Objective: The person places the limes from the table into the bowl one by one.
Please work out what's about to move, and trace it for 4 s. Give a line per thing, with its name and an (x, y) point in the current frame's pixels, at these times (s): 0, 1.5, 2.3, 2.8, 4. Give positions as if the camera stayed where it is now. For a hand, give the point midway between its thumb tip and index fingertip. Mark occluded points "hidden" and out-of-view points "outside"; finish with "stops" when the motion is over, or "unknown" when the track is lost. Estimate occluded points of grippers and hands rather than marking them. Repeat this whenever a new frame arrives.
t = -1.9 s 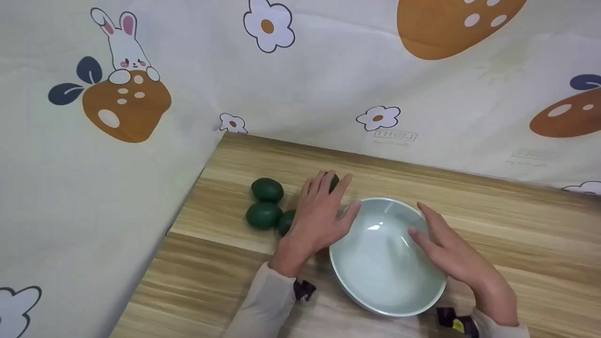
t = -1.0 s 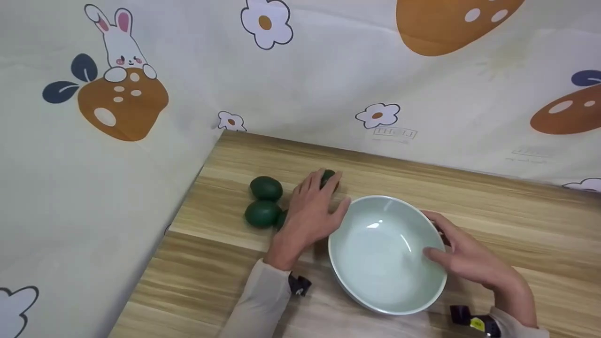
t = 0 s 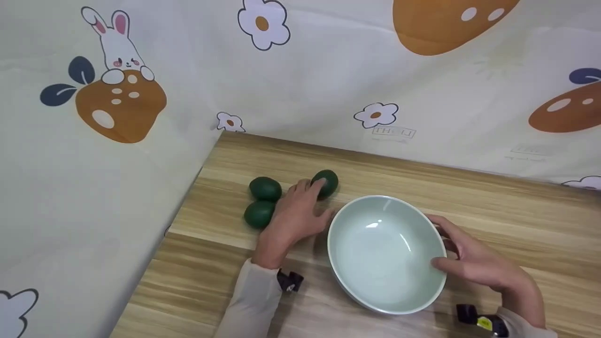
dark green lime: hidden (297, 219) (297, 217) (300, 214) (311, 202)
left hand: (325, 196) (300, 226) (299, 224) (302, 219) (317, 202)

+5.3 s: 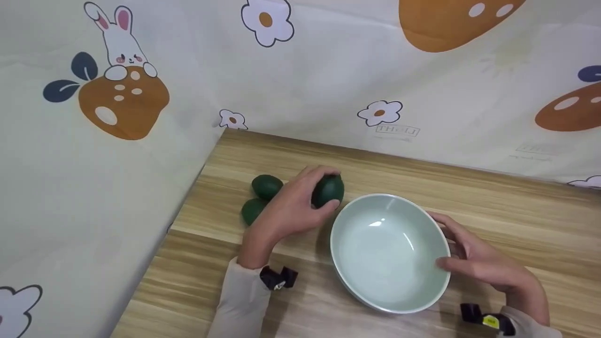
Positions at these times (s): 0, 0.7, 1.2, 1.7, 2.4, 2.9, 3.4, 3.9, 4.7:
dark green lime: (328, 192) (343, 196) (350, 199) (362, 206) (375, 217) (379, 221) stops
left hand: (335, 190) (351, 196) (358, 198) (370, 205) (385, 216) (390, 221) (390, 224) stops

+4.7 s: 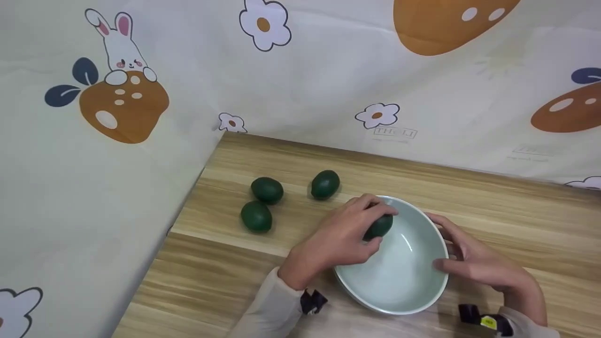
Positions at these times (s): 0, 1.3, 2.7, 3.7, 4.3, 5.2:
left hand: (386, 229) (379, 219) (361, 207) (355, 199) (349, 194) (341, 191)

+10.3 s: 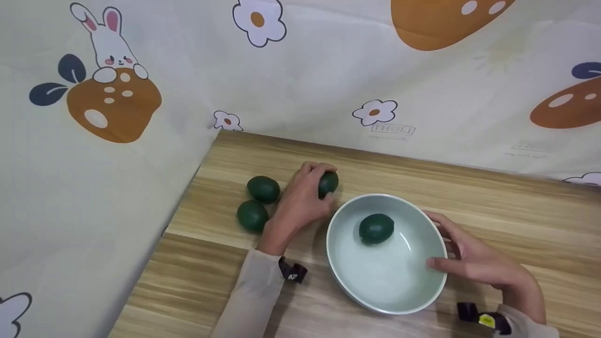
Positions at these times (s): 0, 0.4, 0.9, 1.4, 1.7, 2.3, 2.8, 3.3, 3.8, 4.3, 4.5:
dark green lime: (327, 184) (329, 185) (332, 185) (338, 186) (343, 188) (348, 189) (359, 195) (364, 198) (369, 202) (378, 207) (378, 207)
left hand: (330, 185) (333, 185) (335, 184) (343, 186) (347, 188) (352, 188) (362, 195) (368, 199) (373, 202) (380, 207) (380, 207)

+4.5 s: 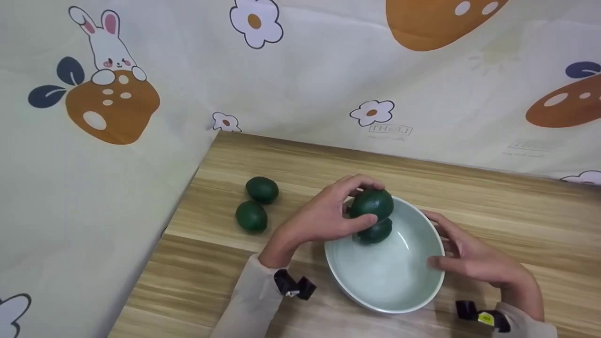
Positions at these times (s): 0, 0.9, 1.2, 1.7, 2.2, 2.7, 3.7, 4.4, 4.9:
dark green lime: (372, 205) (375, 213) (379, 218) (383, 267) stops
left hand: (376, 207) (382, 216) (386, 221) (386, 216) (381, 212) (371, 207) (352, 198) (344, 196) (339, 196)

